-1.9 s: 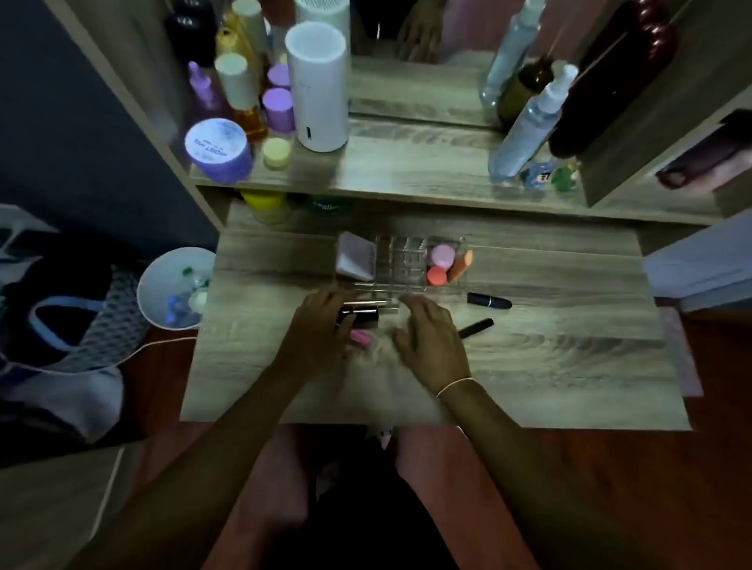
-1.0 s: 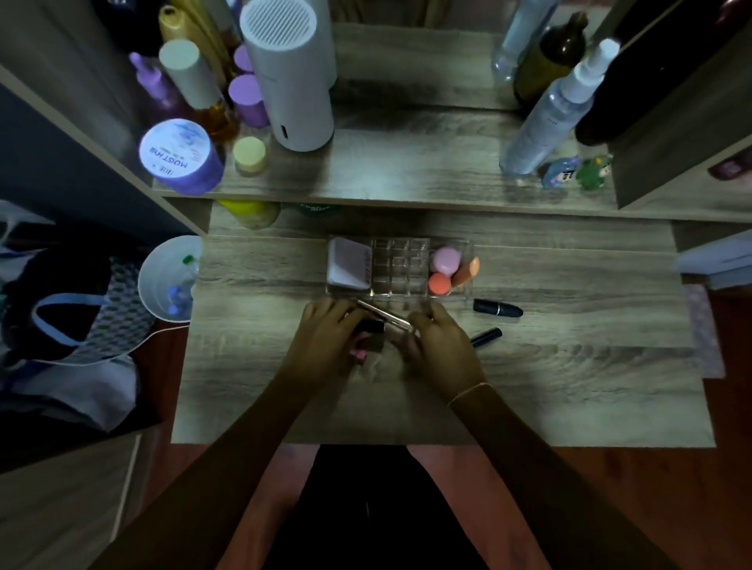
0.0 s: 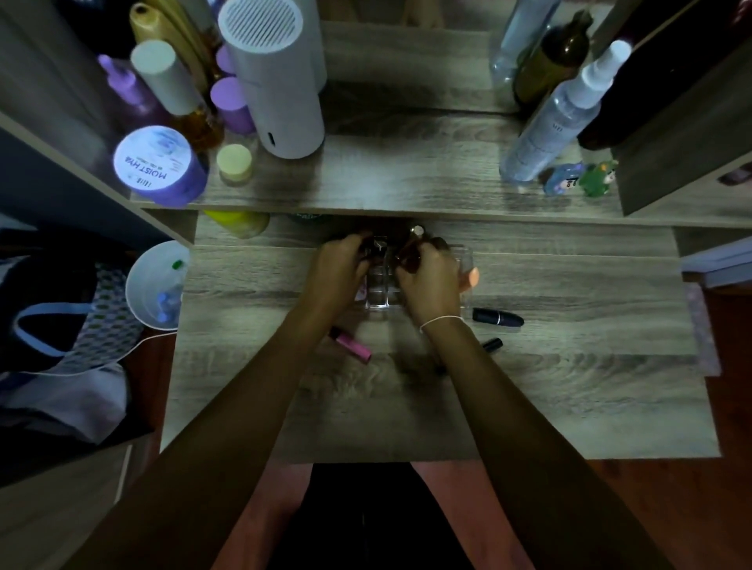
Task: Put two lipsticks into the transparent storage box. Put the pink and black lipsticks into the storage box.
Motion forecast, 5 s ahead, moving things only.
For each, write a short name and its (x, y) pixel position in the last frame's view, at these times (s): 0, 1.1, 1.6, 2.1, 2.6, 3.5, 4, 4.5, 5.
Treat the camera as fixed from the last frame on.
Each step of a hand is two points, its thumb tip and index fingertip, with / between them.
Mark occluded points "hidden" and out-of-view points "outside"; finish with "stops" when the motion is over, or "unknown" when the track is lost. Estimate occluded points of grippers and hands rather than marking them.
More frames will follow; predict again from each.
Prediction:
square black lipstick with shiny end: (374, 248) (374, 256) (379, 262) (379, 262) (379, 262) (379, 262) (379, 262) hidden hidden
slim gold lipstick: (411, 242) (400, 248) stops
pink lipstick: (351, 344) (351, 344) (351, 344) (366, 341) (360, 340) (367, 262) stops
slim black lipstick: (482, 349) (482, 349) (482, 349) (469, 357) (444, 363) (418, 264) (412, 260) stops
left hand: (366, 261)/(369, 231) (364, 266)/(369, 242) (367, 317)/(368, 292) (364, 357)/(362, 337) (360, 370)/(359, 344) (373, 277)/(371, 256) (376, 274)/(363, 243) (410, 344)/(410, 319) (445, 382)/(443, 341)
right hand: (401, 266)/(406, 257) (403, 267)/(410, 255) (416, 311)/(422, 288) (477, 385)/(475, 348) (455, 382)/(459, 364) (403, 279)/(415, 270) (402, 279)/(419, 267) (433, 342)/(435, 335) (495, 341)/(519, 302)

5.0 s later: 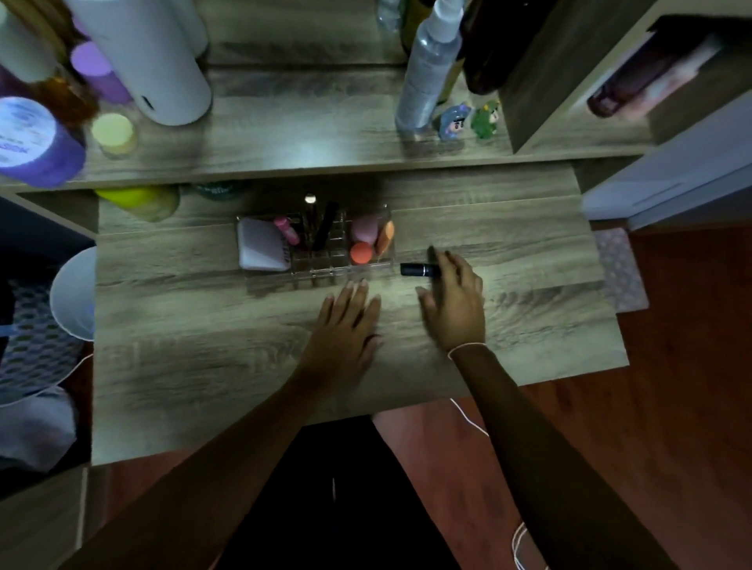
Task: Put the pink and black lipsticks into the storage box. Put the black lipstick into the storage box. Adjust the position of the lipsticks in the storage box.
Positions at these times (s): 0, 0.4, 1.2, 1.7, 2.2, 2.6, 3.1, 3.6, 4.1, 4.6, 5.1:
black bullet lipstick with silver band: (423, 270) (417, 288) (310, 262) (310, 263) (303, 257) stops
left hand: (379, 336)/(374, 299) (372, 341)/(365, 303) (269, 341)/(253, 313) (270, 342)/(253, 314) (269, 343)/(254, 314) (249, 342)/(243, 320) (261, 236)/(258, 218) (281, 230)/(282, 211) (293, 231)/(294, 212) (288, 231)/(290, 209) (283, 237)/(284, 210)
right hand: (422, 291)/(439, 251) (414, 293)/(420, 284) (300, 271)/(301, 256) (300, 275)/(302, 256) (303, 271)/(305, 248) (343, 317)/(342, 305) (326, 256)/(338, 234) (324, 231)/(328, 233) (326, 244)/(324, 237) stops

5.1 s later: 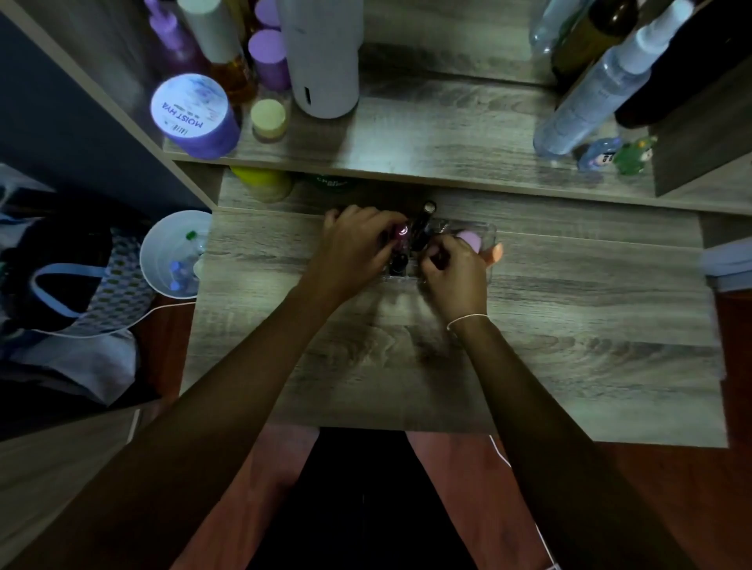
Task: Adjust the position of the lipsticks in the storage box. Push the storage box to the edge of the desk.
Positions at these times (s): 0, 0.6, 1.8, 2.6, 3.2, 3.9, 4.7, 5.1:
left hand: (393, 241)/(399, 215) (388, 244)/(396, 215) (385, 256)/(398, 223) (365, 300)/(344, 244) (363, 294)/(352, 245) (372, 296)/(365, 251) (432, 301)/(428, 259) (467, 303)/(462, 263)
right hand: (430, 257)/(427, 248) (425, 259)/(424, 246) (425, 256)/(424, 245) (418, 350)/(435, 319) (435, 288)/(493, 253) (460, 285)/(498, 265) (517, 291)/(557, 270) (550, 295)/(591, 273)

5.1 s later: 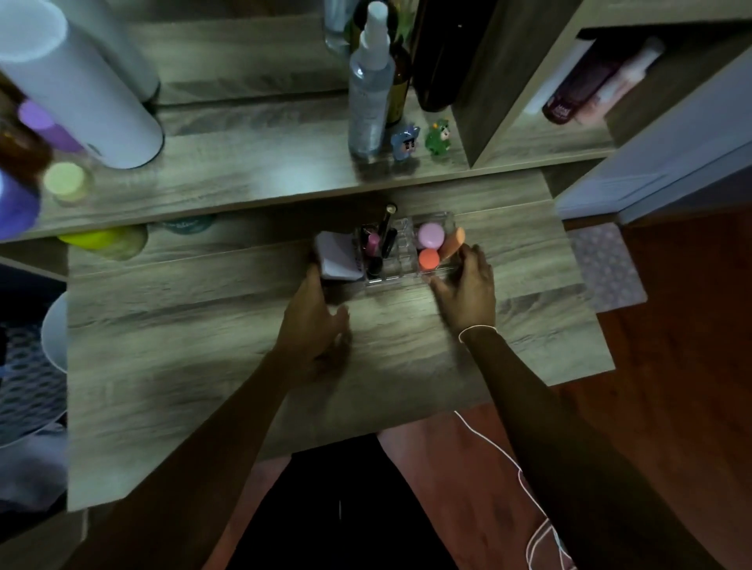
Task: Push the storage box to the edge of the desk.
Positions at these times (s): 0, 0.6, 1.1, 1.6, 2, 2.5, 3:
slim gold lipstick: (387, 220) (431, 212) (460, 207) (470, 204) stops
pink lipstick: (374, 243) (420, 237) (449, 231) (461, 230) stops
slim black lipstick: (389, 242) (432, 235) (460, 230) (472, 227) stops
black bullet lipstick with silver band: (375, 267) (421, 257) (448, 252) (460, 250) stops
left hand: (349, 306)/(334, 269) (390, 299)/(379, 262) (413, 293)/(405, 263) (426, 294)/(412, 243) (427, 294)/(413, 245) (428, 294)/(413, 244) (421, 288)/(411, 241)
right hand: (426, 276)/(457, 246) (467, 265)/(500, 236) (493, 263)/(523, 233) (501, 262)/(533, 230) (502, 262)/(532, 232) (503, 261)/(531, 230) (504, 261)/(534, 237)

